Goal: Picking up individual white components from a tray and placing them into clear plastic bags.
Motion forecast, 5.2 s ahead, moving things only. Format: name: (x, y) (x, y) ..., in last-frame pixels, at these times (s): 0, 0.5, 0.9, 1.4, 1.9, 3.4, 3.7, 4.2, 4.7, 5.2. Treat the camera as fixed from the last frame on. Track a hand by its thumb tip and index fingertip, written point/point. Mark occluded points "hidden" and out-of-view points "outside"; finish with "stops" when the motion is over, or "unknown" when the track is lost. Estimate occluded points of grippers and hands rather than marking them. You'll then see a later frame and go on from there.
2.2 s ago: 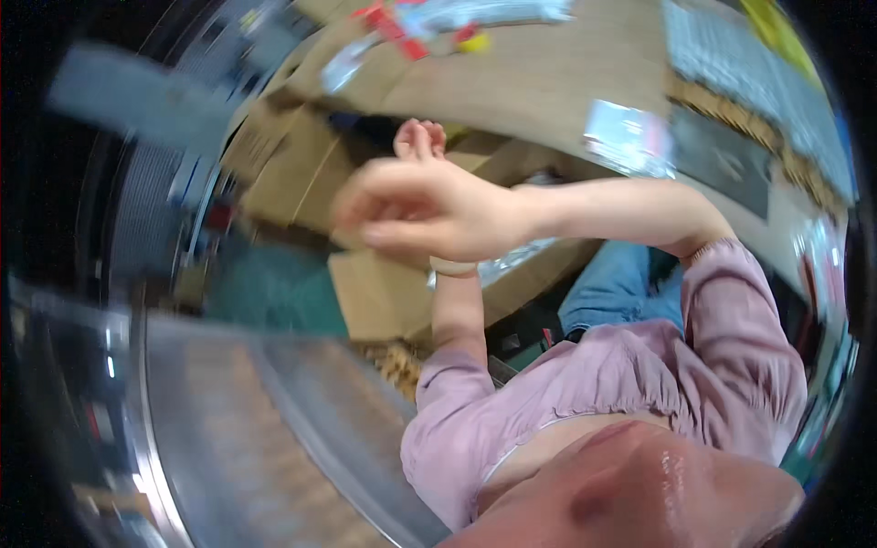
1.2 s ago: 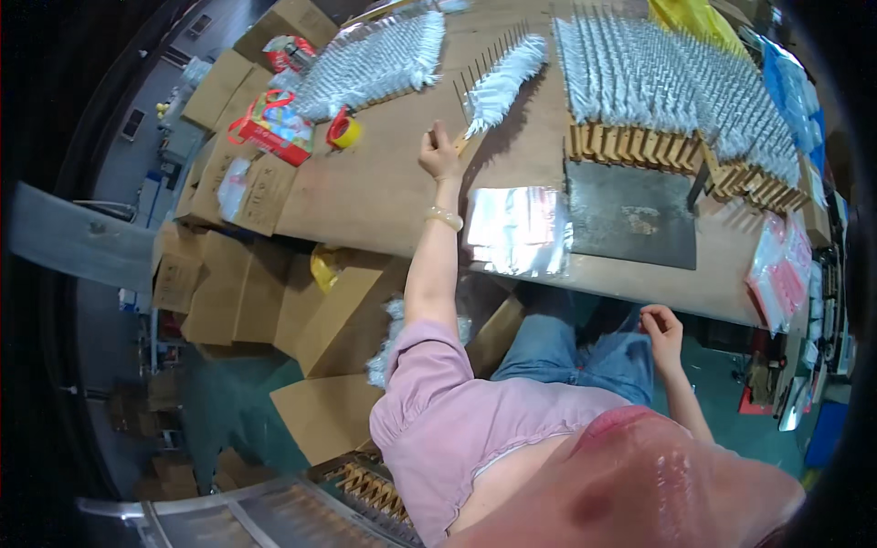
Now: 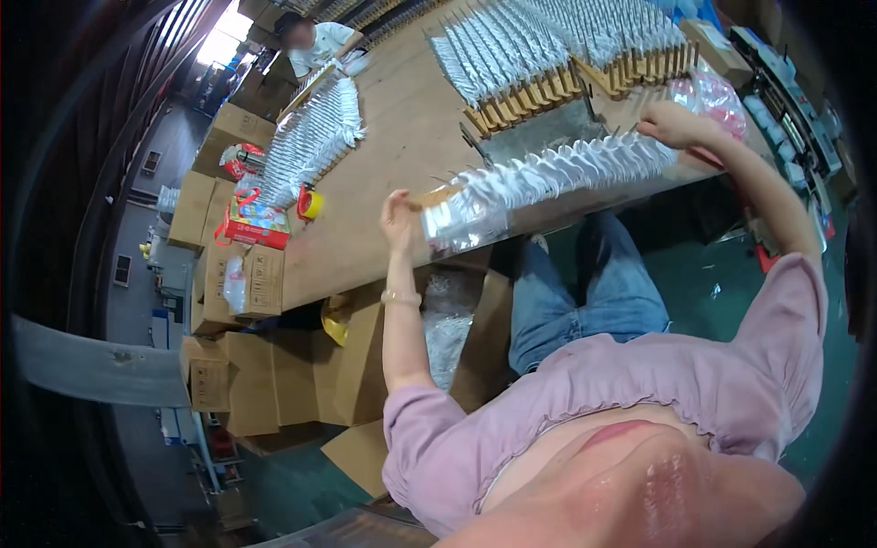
wooden rack with metal pegs: (551, 174) (569, 146) (558, 144) (539, 145) (529, 117) (526, 127) stops
clear zip bag: hidden hidden hidden hidden hidden (548, 206) (595, 201) (608, 222) stops
left hand: (399, 196)/(404, 194) (482, 185)/(504, 190) (485, 194)/(510, 201) (467, 190)/(493, 195) (447, 171)/(474, 173) (557, 239)/(565, 225) (572, 228)/(564, 206) (609, 232)/(605, 224) (598, 224)/(599, 230) (595, 211)/(595, 220)
right hand: (643, 131)/(654, 133) (653, 122)/(663, 125) (654, 127)/(661, 130) (642, 119)/(647, 122) (629, 96)/(636, 99) (569, 228)/(567, 236) (604, 212)/(605, 222) (607, 222)/(618, 234) (599, 220)/(604, 234) (608, 208)/(603, 207)

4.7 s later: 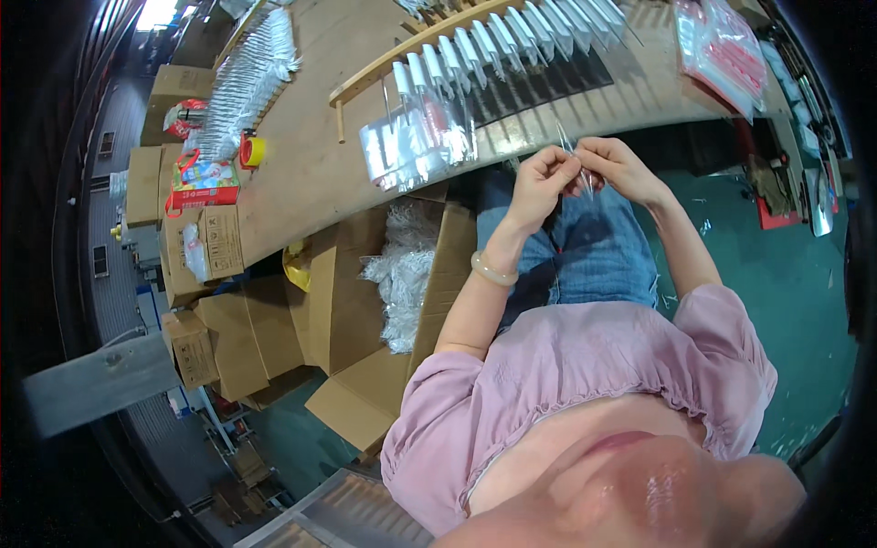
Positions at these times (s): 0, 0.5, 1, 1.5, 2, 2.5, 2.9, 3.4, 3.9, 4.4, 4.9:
clear zip bag: (575, 164) (579, 157) (553, 158) (544, 192) (564, 171) (558, 179) (567, 187) (561, 210) (565, 219) (550, 215) (540, 208)
bunch of white components: hidden hidden (608, 20) (597, 6) (640, 121) (574, 182) (574, 186) (563, 209) (562, 221) (541, 217) (534, 214)
left hand: (573, 159)/(573, 166) (569, 143)/(569, 153) (537, 158)/(534, 155) (531, 199)/(529, 196) (554, 171)/(554, 164) (550, 177)/(550, 172) (554, 178)/(554, 173) (545, 197)/(546, 194) (548, 204)/(548, 198) (530, 201)/(533, 196) (520, 190)/(524, 185)
right hand: (574, 154)/(581, 172) (586, 141)/(580, 138) (612, 75)/(622, 48) (575, 11)/(585, 0) (621, 137)/(620, 115) (586, 195)/(568, 171) (586, 203)/(574, 178) (577, 225)/(563, 198) (581, 226)/(570, 203) (588, 224)/(583, 211) (563, 204)/(541, 191)

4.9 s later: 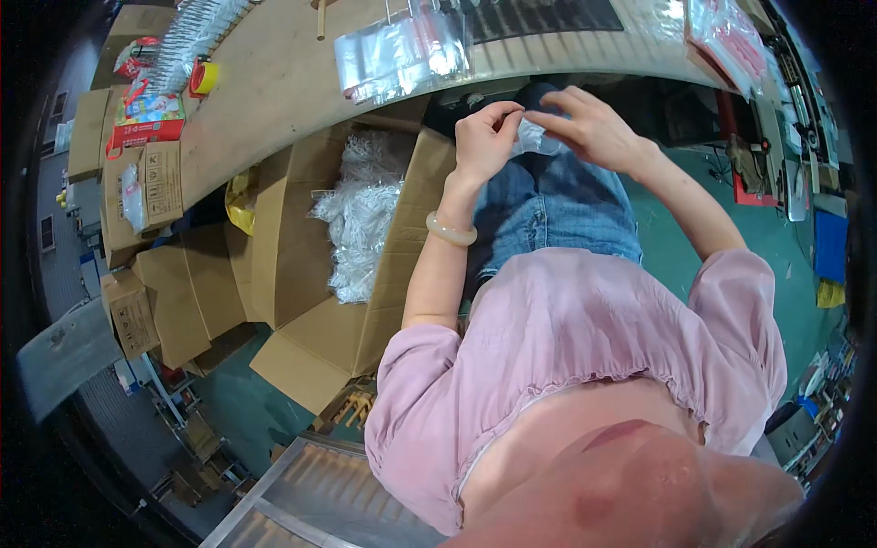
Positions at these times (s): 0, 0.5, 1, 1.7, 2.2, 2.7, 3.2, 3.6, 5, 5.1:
clear zip bag: (539, 136) (529, 138) (502, 134) (500, 168) (347, 190) hidden hidden hidden hidden hidden
bunch of white components: (536, 138) (529, 140) (502, 137) (500, 172) (351, 208) hidden hidden hidden hidden hidden
clear zip bag: hidden hidden hidden hidden hidden (509, 81) (558, 110) (558, 103) (549, 107) (556, 100)
bunch of white components: hidden hidden hidden hidden hidden hidden hidden hidden (635, 25) (635, 59)
left hand: (518, 115)/(521, 112) (500, 155)/(503, 142) (465, 137)/(467, 130) (490, 156)/(492, 158) (329, 174)/(321, 171) (504, 104)/(512, 87) (558, 112)/(555, 109) (550, 97)/(550, 100) (530, 110)/(530, 105) (539, 105)/(539, 100)
right hand: (564, 135)/(544, 117) (566, 128)/(554, 121) (542, 114)/(541, 109) (503, 156)/(505, 150) (546, 126)/(551, 126) (541, 107)/(538, 112) (555, 103)/(557, 112) (571, 91)/(564, 85) (611, 32)/(622, 18) (612, 71)/(616, 51)

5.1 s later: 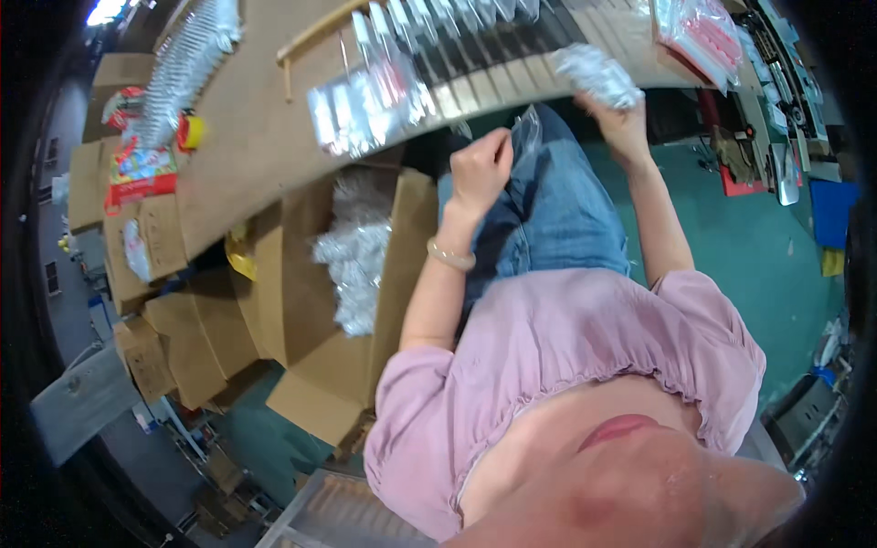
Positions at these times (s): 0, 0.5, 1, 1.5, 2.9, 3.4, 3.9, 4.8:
clear zip bag: (525, 134) (537, 148) (541, 147) (536, 156) (477, 204) (461, 221) hidden hidden
bunch of white components: (599, 77) (549, 144) (548, 144) (536, 156) (476, 203) (460, 231) hidden hidden
clear zip bag: hidden hidden hidden hidden hidden hidden (358, 108) (435, 158)
left hand: (508, 142)/(508, 136) (526, 144)/(525, 139) (528, 139)/(527, 135) (521, 144)/(521, 139) (473, 202)/(473, 204) (418, 214)/(423, 217) (367, 115)/(358, 111) (461, 178)/(453, 172)
right hand: (576, 95)/(579, 72) (562, 158)/(536, 137) (563, 158)/(535, 129) (570, 143)/(549, 134) (492, 202)/(495, 196) (497, 195)/(500, 189) (488, 193)/(488, 191) (478, 156)/(478, 161)

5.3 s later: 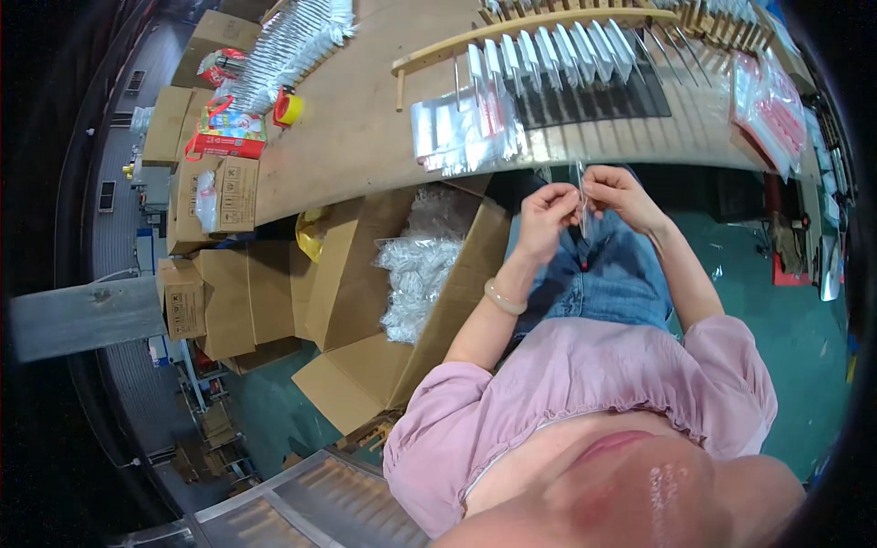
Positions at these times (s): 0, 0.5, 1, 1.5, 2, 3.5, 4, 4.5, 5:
clear zip bag: (582, 200) (583, 189) (585, 205) (576, 203) (604, 206) (606, 215) (592, 205) (548, 208) (551, 242)
bunch of white components: (617, 49) (617, 49) (623, 47) (638, 83) (613, 206) (600, 216) (587, 208) (545, 211) (547, 247)
left hand: (576, 194)/(577, 192) (562, 188)/(561, 186) (555, 207)/(554, 204) (559, 199)/(560, 192) (595, 196)/(595, 192) (594, 197)/(594, 192) (571, 219)/(574, 210) (521, 204)/(522, 195) (541, 226)/(544, 228)
right hand: (584, 189)/(584, 196) (609, 197)/(605, 183) (598, 49)/(612, 35) (619, 97)/(622, 89) (628, 220)/(617, 207) (630, 208)/(614, 195) (630, 204)/(619, 194) (588, 202)/(588, 199) (552, 230)/(552, 223)

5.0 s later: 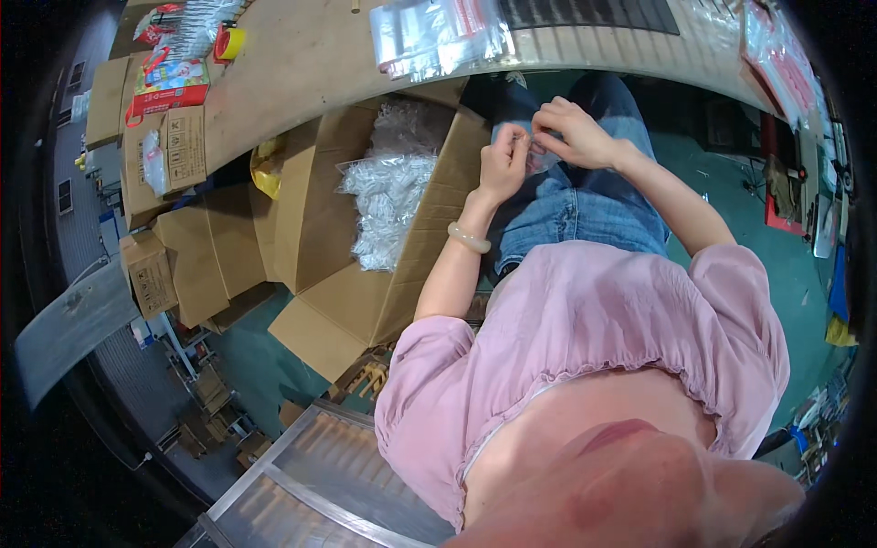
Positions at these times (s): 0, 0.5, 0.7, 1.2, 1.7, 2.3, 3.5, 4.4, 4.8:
clear zip bag: (539, 153) (475, 154) (391, 156) hidden hidden hidden hidden hidden hidden
bunch of white components: (539, 159) (485, 169) (397, 176) hidden hidden hidden hidden hidden hidden
clear zip bag: hidden hidden hidden (433, 33) (494, 104) (564, 107) (552, 112) (588, 108) (598, 108)
bunch of white components: hidden hidden hidden outside hidden hidden outside (601, 106) (604, 104)
left hand: (526, 136)/(529, 139) (433, 146)/(436, 149) (355, 146)/(347, 142) (443, 28)/(438, 29) (512, 125)/(505, 117) (558, 104)/(563, 103) (537, 108)/(533, 102) (579, 97)/(578, 92) (586, 92)/(585, 87)
right hand: (540, 141)/(539, 133) (574, 120)/(577, 115) (590, 109)/(593, 107) (551, 136)/(555, 133) (526, 114)/(525, 119) (571, 94)/(571, 101) outside (616, 121)/(583, 83) (626, 124)/(595, 85)

